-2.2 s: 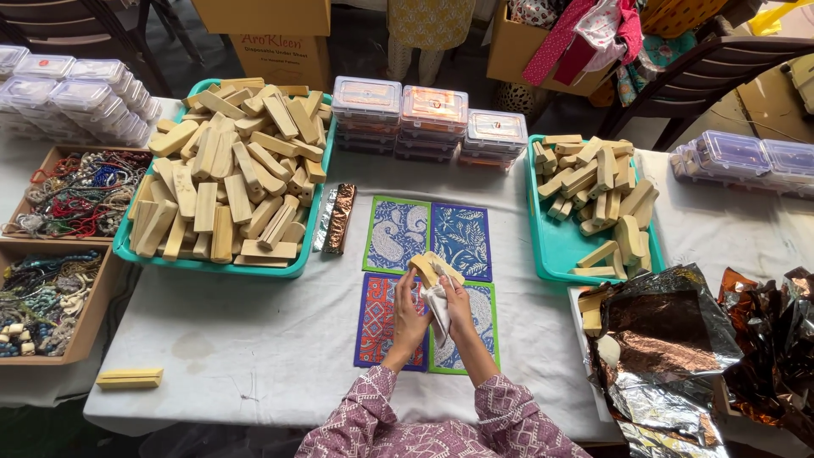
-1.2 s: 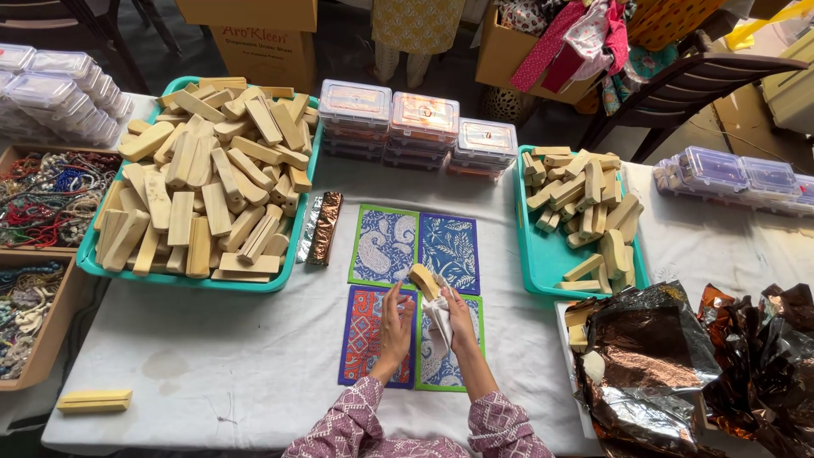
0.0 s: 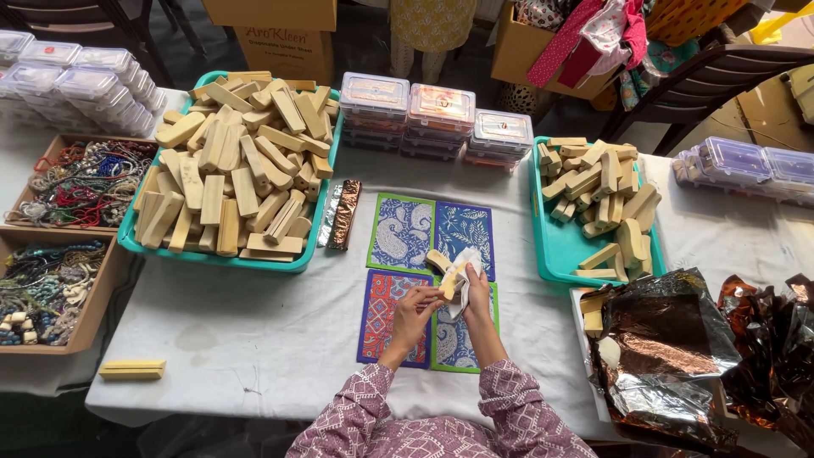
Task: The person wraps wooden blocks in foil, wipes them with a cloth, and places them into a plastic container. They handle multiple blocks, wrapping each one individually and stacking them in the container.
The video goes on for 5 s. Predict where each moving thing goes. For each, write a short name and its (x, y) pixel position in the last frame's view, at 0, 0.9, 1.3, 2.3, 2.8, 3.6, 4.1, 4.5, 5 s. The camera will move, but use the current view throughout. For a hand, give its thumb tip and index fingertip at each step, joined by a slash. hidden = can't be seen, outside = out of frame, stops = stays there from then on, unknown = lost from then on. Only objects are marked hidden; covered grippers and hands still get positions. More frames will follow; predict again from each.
pale wooden block: (449, 284) (455, 295) (453, 290) (430, 266) (458, 290) (453, 286) (434, 261) (408, 270) (410, 270)
white wiping cloth: (464, 275) (464, 277) (464, 277) (443, 303) (466, 273) (473, 277) (441, 298) (459, 253) (449, 280)
left hand: (442, 302)/(443, 293) (441, 306)/(443, 290) (448, 311)/(444, 294) (439, 294)/(396, 259) (455, 308)/(455, 283) (442, 307)/(440, 276) (435, 293)/(401, 249) (408, 279)/(398, 271) (429, 289)/(418, 260)
right hand: (469, 262)/(468, 258) (462, 262)/(456, 259) (466, 262)/(462, 258) (442, 277)/(438, 270) (468, 264)/(467, 260) (479, 257)/(471, 258) (441, 276)/(436, 271) (457, 249)/(457, 239) (443, 276)/(443, 272)

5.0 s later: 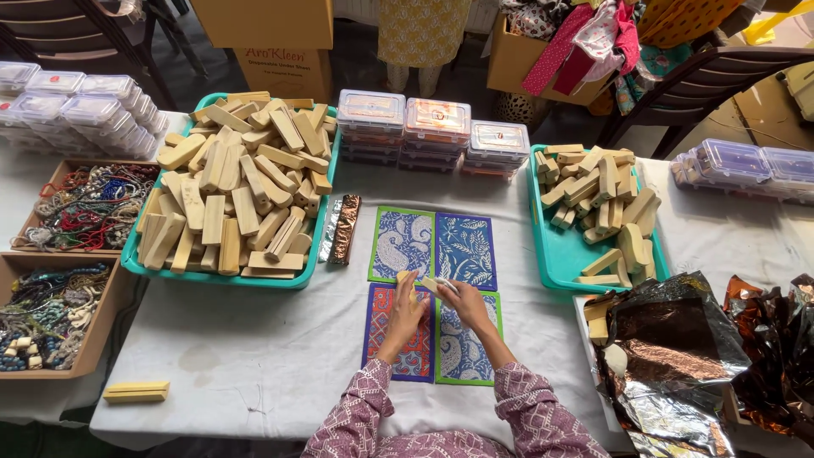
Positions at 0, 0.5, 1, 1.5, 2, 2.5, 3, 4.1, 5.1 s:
pale wooden block: (434, 288) (440, 282) (451, 286) (434, 281) (454, 286) (439, 291) (453, 298) (455, 299) (427, 296)
white wiping cloth: (448, 289) (463, 284) (459, 281) (464, 286) (460, 268) (465, 307) (458, 286) (463, 280) (546, 255)
left hand: (428, 299)/(416, 270) (436, 300)/(431, 288) (450, 314)/(443, 290) (429, 292)/(425, 271) (453, 310)/(442, 275) (436, 300)/(424, 270) (456, 331)/(454, 303) (457, 321)/(442, 297) (419, 293)/(414, 291)
right hand: (441, 285)/(442, 281) (485, 271)/(466, 264) (459, 271)/(468, 258) (459, 265)/(452, 266) (466, 263)/(466, 259) (458, 281)/(450, 282) (462, 279)/(455, 281) (464, 275)/(460, 274) (558, 240)/(566, 244)

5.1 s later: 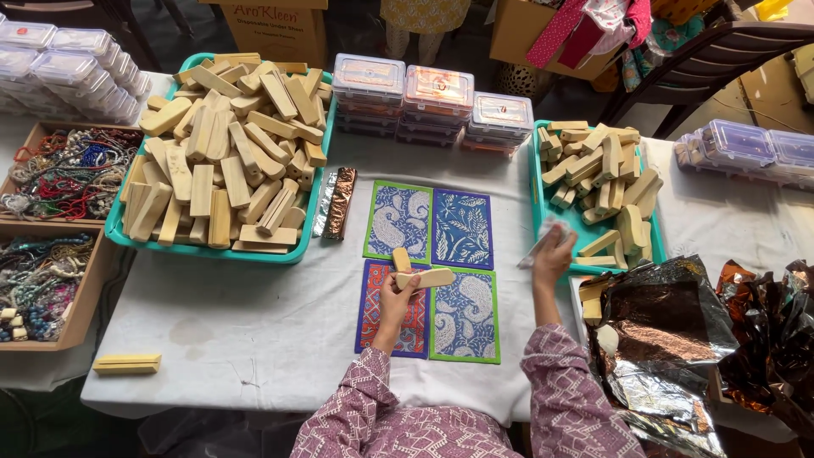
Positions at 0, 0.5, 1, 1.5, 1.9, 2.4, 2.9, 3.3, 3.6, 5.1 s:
pale wooden block: (403, 265) (403, 265) (408, 274) (411, 262) (421, 259) (426, 264) (446, 282) (440, 260) stops
pale wooden block: (425, 279) (423, 284) (434, 276) (452, 263) (440, 259) (433, 265) (448, 287) (437, 268) stops
white wiping cloth: (544, 239) (567, 251) stops
left hand: (416, 276)/(411, 274) (427, 279)/(419, 271) (403, 287)/(418, 271) (392, 248)/(409, 243) (414, 248)/(416, 247) (433, 256)/(415, 243) (448, 302)/(441, 266) (422, 272)/(430, 252) (415, 275)/(422, 250) (413, 270)/(417, 248)
right hand: (556, 224)/(564, 228) (436, 283)/(422, 288) (441, 285)/(442, 270) (456, 266)/(460, 254) (443, 265)/(449, 250) (440, 271)/(441, 252) (444, 291)/(440, 279) (440, 268)/(440, 248) (441, 273)/(440, 255) (449, 273)/(442, 251)

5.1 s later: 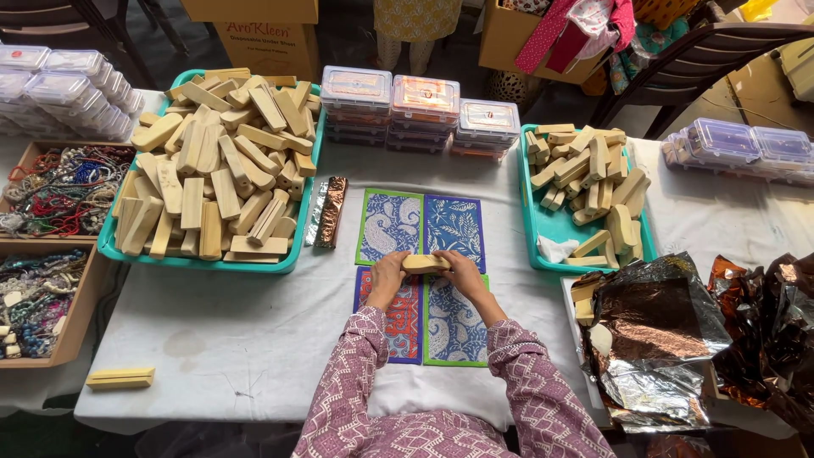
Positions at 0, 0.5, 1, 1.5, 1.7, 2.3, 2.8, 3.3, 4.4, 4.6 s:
small copper and silver foil sheet: hidden hidden (647, 301) (647, 301) (647, 301) (650, 303) (648, 306) (648, 305) (462, 301) (448, 302)
large crinkled foil sheet: (659, 312) (659, 312) (659, 312) (659, 312) (659, 312) (659, 312) (675, 299) stops
left hand: (406, 273)/(409, 250) (406, 270)/(411, 248) (409, 277)/(399, 238) (401, 294)/(398, 278) (401, 295)/(399, 280) (403, 296)/(401, 282) (402, 296)/(401, 282) (402, 296)/(401, 280) (451, 298)/(445, 292) (436, 294)/(429, 290)
right hand: (441, 274)/(434, 252) (443, 273)/(435, 250) (440, 276)/(449, 241) (606, 297)/(635, 291) (599, 305)/(608, 296) (633, 295)/(662, 291) (642, 312)/(672, 300) (652, 310)/(687, 305) (615, 299)/(627, 297) (586, 326)/(613, 319)

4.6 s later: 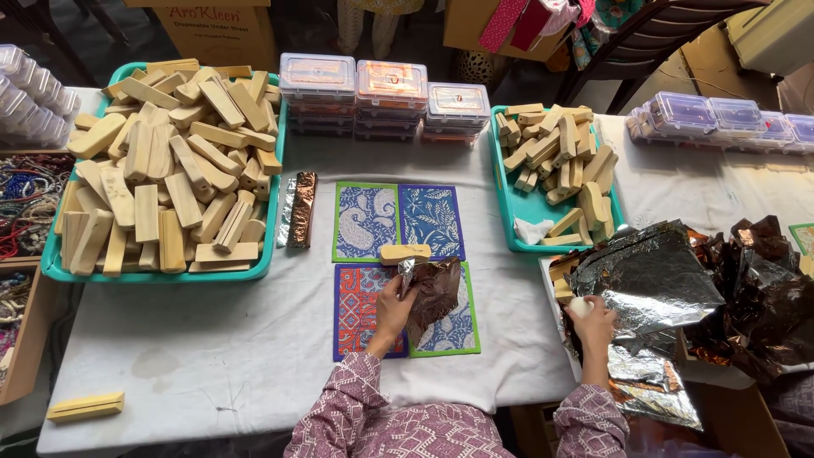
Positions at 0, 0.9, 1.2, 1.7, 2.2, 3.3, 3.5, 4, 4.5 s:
pale wooden block: (406, 251) (406, 251) (406, 251) (406, 251) hidden (422, 257) (469, 253) (466, 227) (451, 228)
pale wooden block: (402, 260) (402, 260) (402, 260) hidden hidden (420, 263) (437, 253) (478, 226) (462, 228)
small copper and silver foil sheet: (431, 296) (418, 300) (415, 297) (410, 293) (414, 259) (429, 216) (430, 270) (385, 214) (393, 251)
white oval stone: (580, 308) (647, 297) (624, 298) (624, 317) stops
large crinkled foil sheet: (646, 279) (646, 279) (643, 284) (631, 318) (628, 311) stops
left hand: (417, 287)/(410, 284) (404, 290)/(397, 286) (399, 289)/(391, 285) (391, 282)/(385, 279) (392, 238)/(391, 231) (394, 248)/(400, 233) (399, 293)/(403, 280) (364, 212)/(339, 195) (381, 279)/(364, 250)
right hand: (564, 307)/(589, 298) (624, 289)/(656, 292) (603, 302)/(632, 292) (614, 313)/(650, 302) (437, 247)/(439, 219) (431, 266)/(434, 248) (464, 256)/(468, 245) (471, 240)/(468, 237) (454, 246)/(462, 227)

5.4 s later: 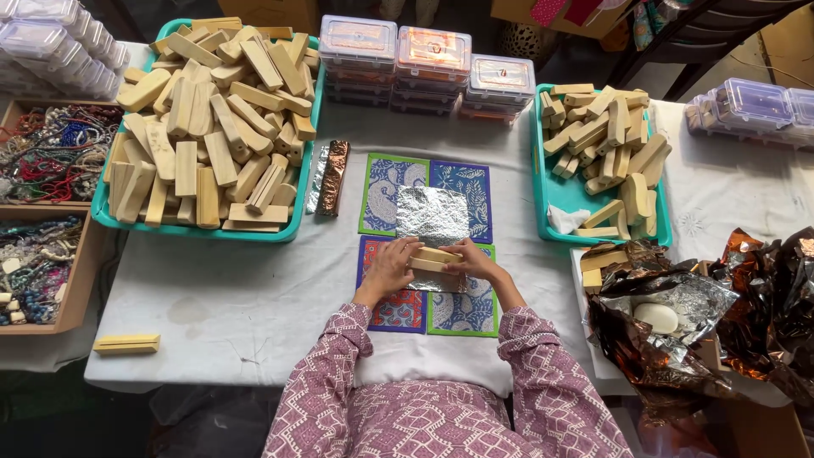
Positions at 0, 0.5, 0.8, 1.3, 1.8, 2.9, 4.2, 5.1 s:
small copper and silver foil sheet: (432, 234) (432, 234) (432, 234) (432, 235) (431, 232) (430, 228) (431, 220) (429, 217)
left hand: (411, 271)/(421, 242) (413, 272)/(420, 247) (416, 277)/(419, 250) (428, 296)/(424, 285) (426, 283)/(422, 276) (416, 275)/(420, 239) (428, 240)/(426, 233) (427, 250)/(430, 226)
right hand: (441, 269)/(437, 249) (441, 280)/(441, 252) (445, 279)/(442, 253) (443, 280)/(443, 254) (440, 278)/(441, 250) (441, 281)/(442, 253) (446, 241)/(448, 241) (445, 249)/(437, 222)

